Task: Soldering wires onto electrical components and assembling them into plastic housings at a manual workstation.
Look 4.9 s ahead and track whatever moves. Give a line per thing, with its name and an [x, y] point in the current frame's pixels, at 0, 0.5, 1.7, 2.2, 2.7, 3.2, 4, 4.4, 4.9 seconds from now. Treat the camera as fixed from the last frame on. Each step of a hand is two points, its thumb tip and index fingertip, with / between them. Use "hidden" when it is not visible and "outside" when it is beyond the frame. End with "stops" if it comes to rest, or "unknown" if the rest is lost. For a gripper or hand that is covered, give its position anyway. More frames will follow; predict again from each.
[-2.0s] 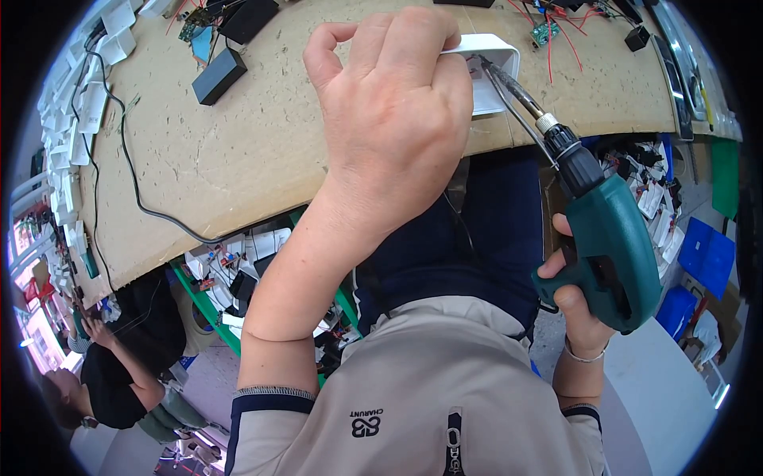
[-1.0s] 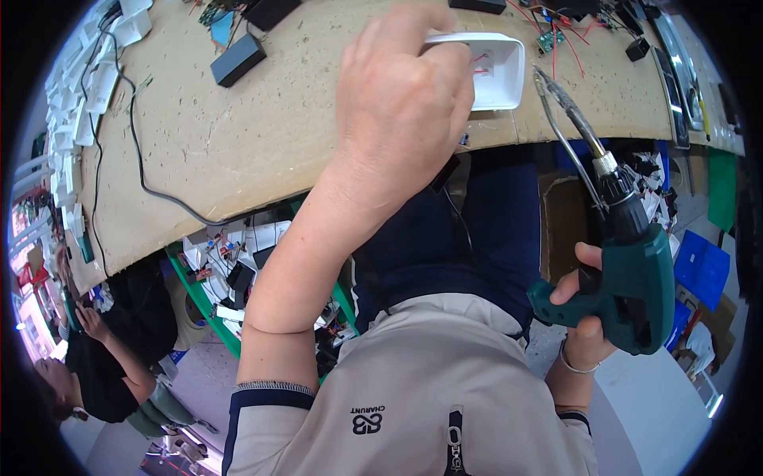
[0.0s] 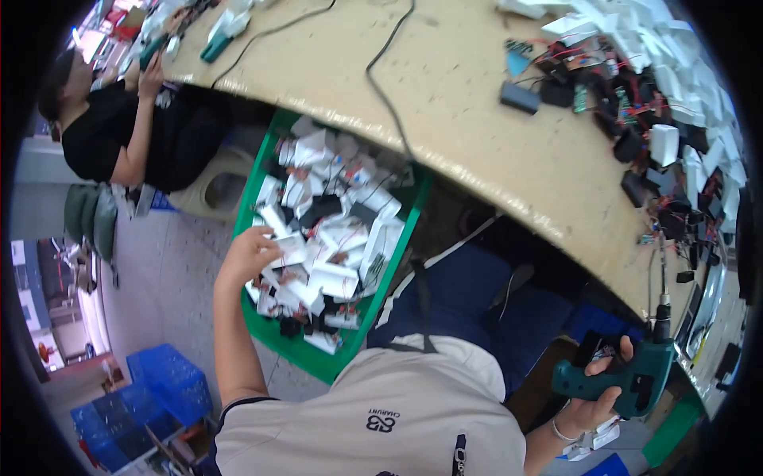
green soldering gun: [640, 369] [647, 357] [647, 357] [644, 365] [650, 356] [660, 336] [658, 294] [658, 308] [654, 311]
circuit board with red wires: hidden [522, 48] [522, 48] [527, 47] [545, 21] [532, 33] [584, 240] [576, 217] [583, 268]
left hand: [280, 251]/[278, 244] outside [589, 190]/[583, 140] [563, 74]/[537, 57] [573, 20]/[569, 16] [589, 20]/[580, 13] [606, 236]/[606, 236] [607, 219]/[603, 212] [601, 276]/[605, 270]
right hand: [615, 391]/[639, 346] [626, 375]/[641, 340] [625, 374]/[643, 336] [621, 381]/[642, 344] [627, 371]/[647, 335] [640, 364]/[650, 309] [660, 343]/[630, 258] [656, 352]/[641, 270] [655, 357]/[631, 278]

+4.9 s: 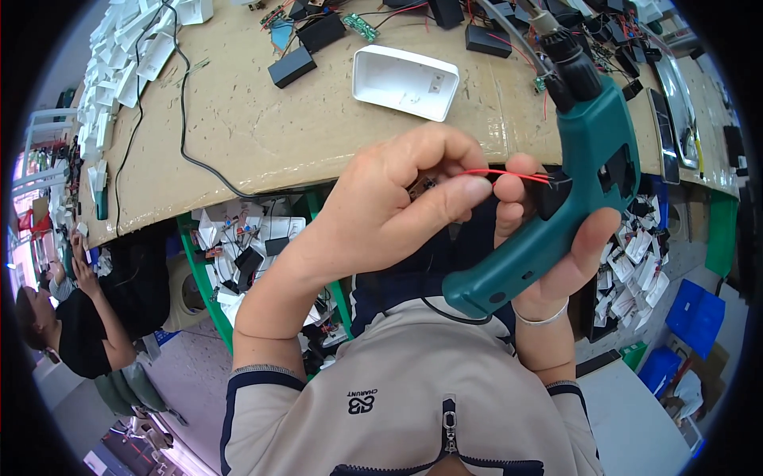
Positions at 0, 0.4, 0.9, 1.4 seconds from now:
green soldering gun: [590, 164] [564, 139] [549, 128] [611, 184]
white plastic housing: [404, 82] [404, 82] [433, 97] [436, 97]
circuit board with red wires: [459, 175] [339, 151] [432, 174] [447, 167]
left hand: [468, 178]/[470, 166] [364, 150]/[368, 141] [443, 162]/[447, 151] [451, 155]/[453, 148]
right hand: [634, 221]/[525, 145] [586, 176]/[520, 106] [571, 149]/[524, 93] [609, 231]/[574, 154]

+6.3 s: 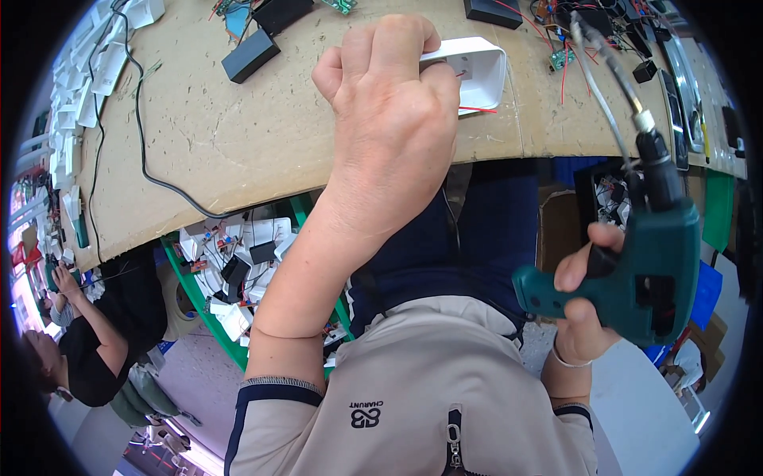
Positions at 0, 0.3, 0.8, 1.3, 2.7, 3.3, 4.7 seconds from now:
green soldering gun: [652, 264] [658, 210] [639, 177] [648, 184] [661, 263] [603, 274] [597, 229]
circuit board with red wires: hidden [463, 99] [492, 157] [503, 165] [461, 77] [458, 68] [458, 70]
right hand: [567, 301]/[619, 218] [554, 211]/[623, 148] [519, 166]/[580, 105] [524, 168]/[586, 109] [579, 264]/[625, 197] [545, 297]/[570, 250] [545, 272]/[563, 216]

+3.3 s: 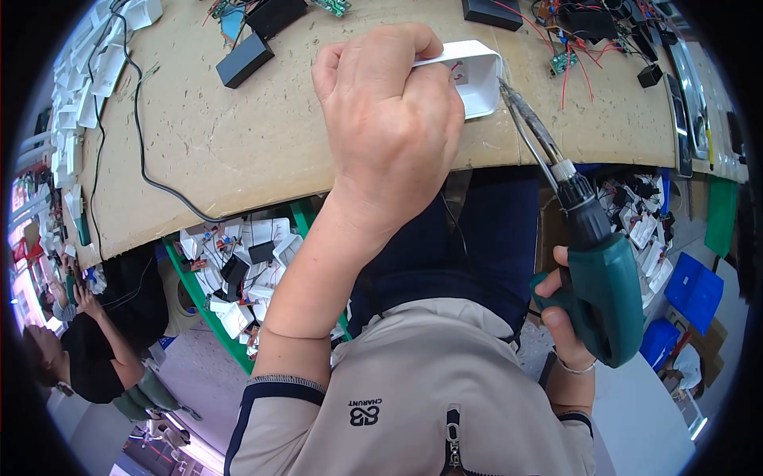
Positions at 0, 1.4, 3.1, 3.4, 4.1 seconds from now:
green soldering gun: [600, 286] [595, 240] [590, 239] [592, 242] [617, 278]
left hand: [434, 80]/[436, 78] [434, 80]/[439, 76] [437, 81]/[439, 76] [436, 81]/[439, 75] [456, 63]/[454, 56]
right hand: [539, 306]/[566, 259] [540, 281]/[561, 225] [536, 283]/[561, 218] [535, 285]/[564, 217] [558, 313]/[580, 239]

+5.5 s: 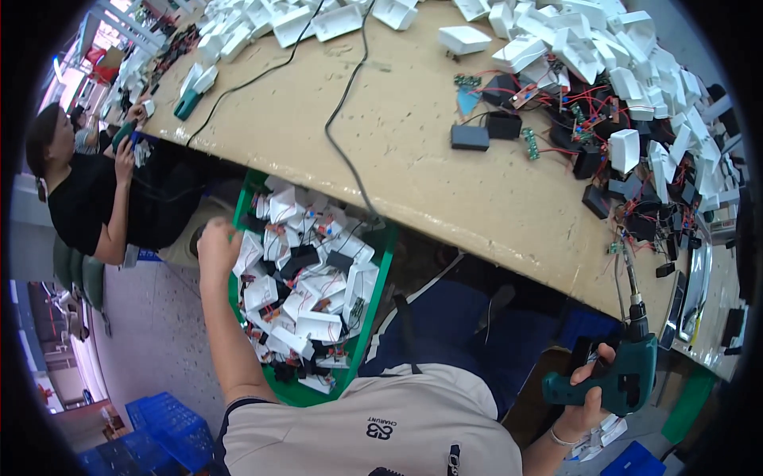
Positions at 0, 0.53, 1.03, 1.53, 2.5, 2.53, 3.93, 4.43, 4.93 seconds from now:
green soldering gun: [627, 371] [631, 360] [630, 355] [629, 375] [628, 376] [628, 374] [604, 265] [602, 261] [631, 312]
white plastic housing: [464, 40] [462, 44] [415, 78] [559, 223] [547, 218] [547, 218] [547, 218] [547, 218] [558, 220]
circuit board with red wires: [525, 95] [525, 95] [525, 95] [525, 95] [563, 57] [565, 48] [549, 259] [548, 254] [554, 226]
green circuit board with wires and black box: [467, 81] [467, 81] [467, 81] [467, 81] [523, 92] [520, 89] [431, 123] stops
left hand: [245, 233]/[242, 229] [450, 20]/[478, 30] [409, 63]/[416, 52] [558, 216]/[553, 200] [550, 31]/[551, 32] [545, 13]/[549, 15] [537, 261]/[544, 255] [533, 251]/[546, 248] [540, 224]/[538, 225]
right hand: [596, 388]/[620, 348] [604, 372]/[625, 341] [604, 366]/[626, 336] [601, 385]/[627, 353] [603, 385]/[627, 355] [604, 384]/[628, 354] [601, 275]/[595, 234] [598, 274]/[592, 234] [609, 337]/[612, 292]

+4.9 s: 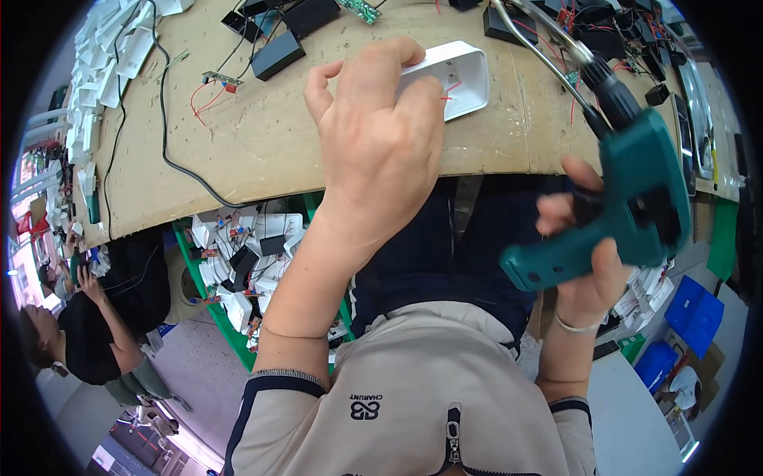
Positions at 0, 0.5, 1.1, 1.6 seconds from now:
green soldering gun: [638, 184] [614, 256] [595, 228] [592, 222]
left hand: [425, 99]/[424, 102] [428, 93]/[426, 84] [444, 95]/[441, 86] [444, 94]/[442, 85]
right hand: [612, 242]/[597, 152] [569, 306]/[584, 230] [556, 279]/[566, 213] [552, 272]/[562, 210]

